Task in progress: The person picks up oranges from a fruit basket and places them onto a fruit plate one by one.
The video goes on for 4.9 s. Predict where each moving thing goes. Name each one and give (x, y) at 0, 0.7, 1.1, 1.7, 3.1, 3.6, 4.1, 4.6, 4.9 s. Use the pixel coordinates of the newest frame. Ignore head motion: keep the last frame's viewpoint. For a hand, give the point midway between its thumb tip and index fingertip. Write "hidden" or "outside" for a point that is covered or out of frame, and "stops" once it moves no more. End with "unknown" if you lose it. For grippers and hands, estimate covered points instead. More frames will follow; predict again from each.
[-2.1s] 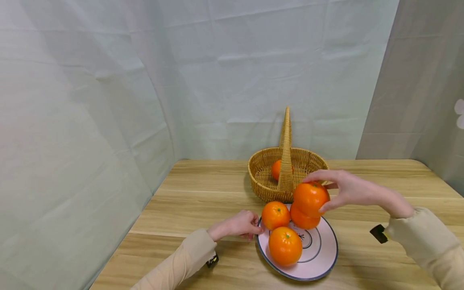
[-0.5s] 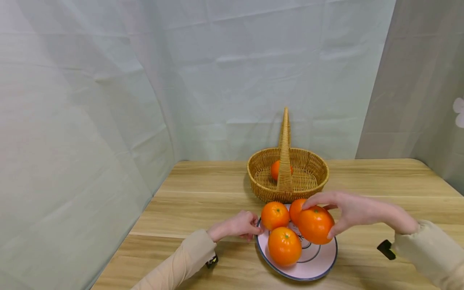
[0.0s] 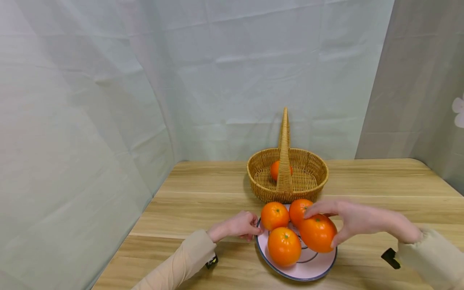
large orange: (318, 233) (319, 240) (319, 244) stops
right hand: (310, 233) (312, 241) (312, 245) (312, 247) (308, 241) (306, 233) (305, 219) (303, 198) (303, 188)

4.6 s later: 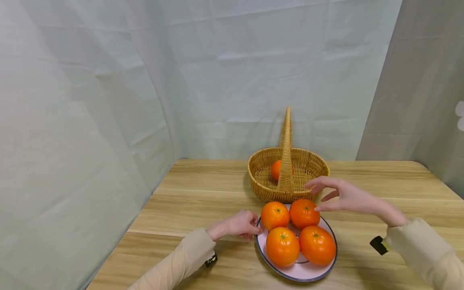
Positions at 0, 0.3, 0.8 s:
right hand: (305, 199) (305, 189) (302, 176)

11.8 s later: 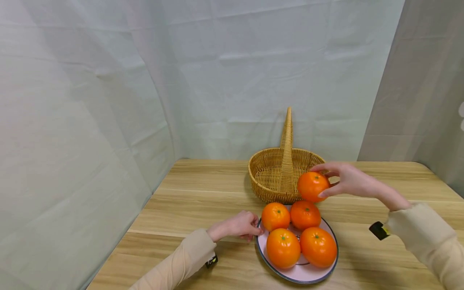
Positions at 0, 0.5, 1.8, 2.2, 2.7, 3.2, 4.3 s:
orange: (313, 187) (310, 194) (299, 212) (297, 215) stops
right hand: (308, 184) (305, 191) (293, 207) (292, 210) (291, 211) (290, 212) (295, 207)

